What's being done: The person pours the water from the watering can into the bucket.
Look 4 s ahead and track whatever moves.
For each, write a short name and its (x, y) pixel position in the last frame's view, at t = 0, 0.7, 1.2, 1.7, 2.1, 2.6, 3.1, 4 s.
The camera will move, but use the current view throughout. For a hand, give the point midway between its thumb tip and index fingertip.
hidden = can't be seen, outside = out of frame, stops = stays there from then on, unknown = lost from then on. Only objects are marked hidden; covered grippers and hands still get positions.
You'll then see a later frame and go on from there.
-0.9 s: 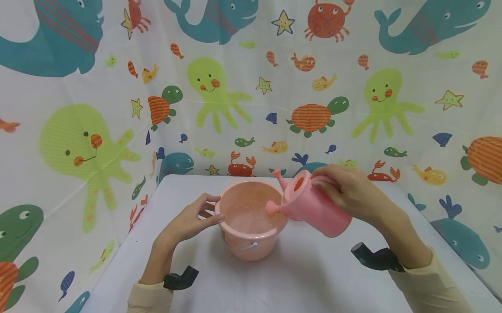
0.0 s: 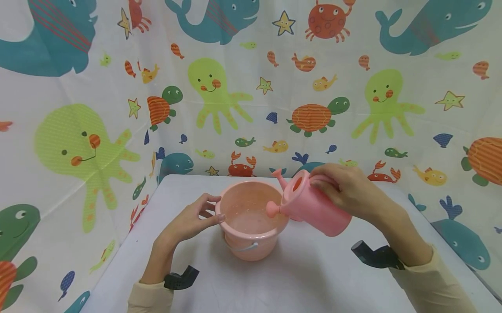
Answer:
right hand: (309, 185) (306, 184) (304, 184) (303, 183) (302, 183) (301, 183) (299, 181) (296, 180)

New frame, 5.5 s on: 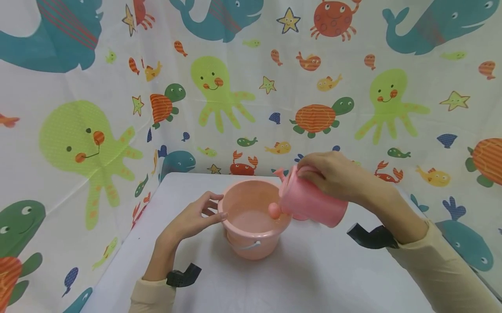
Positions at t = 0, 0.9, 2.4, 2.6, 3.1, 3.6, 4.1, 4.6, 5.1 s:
large pink watering can: (315, 198) (306, 194) (335, 205) (338, 208) (337, 213) (334, 215) (338, 210) (359, 197) (368, 198)
right hand: (295, 176) (287, 174) (338, 186) (344, 190) (350, 200) (353, 203) (361, 201) (385, 197) (390, 200)

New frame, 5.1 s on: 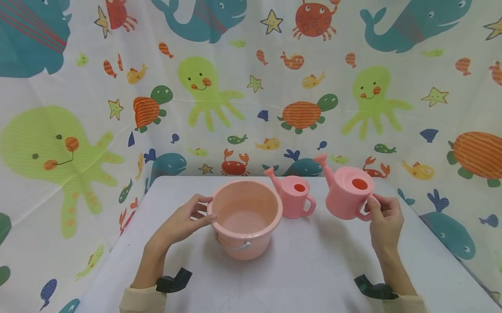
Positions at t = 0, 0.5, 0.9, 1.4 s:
large pink watering can: (348, 194) (344, 198) (336, 202) (332, 205)
right hand: (369, 195) (360, 200) (350, 202) (345, 205)

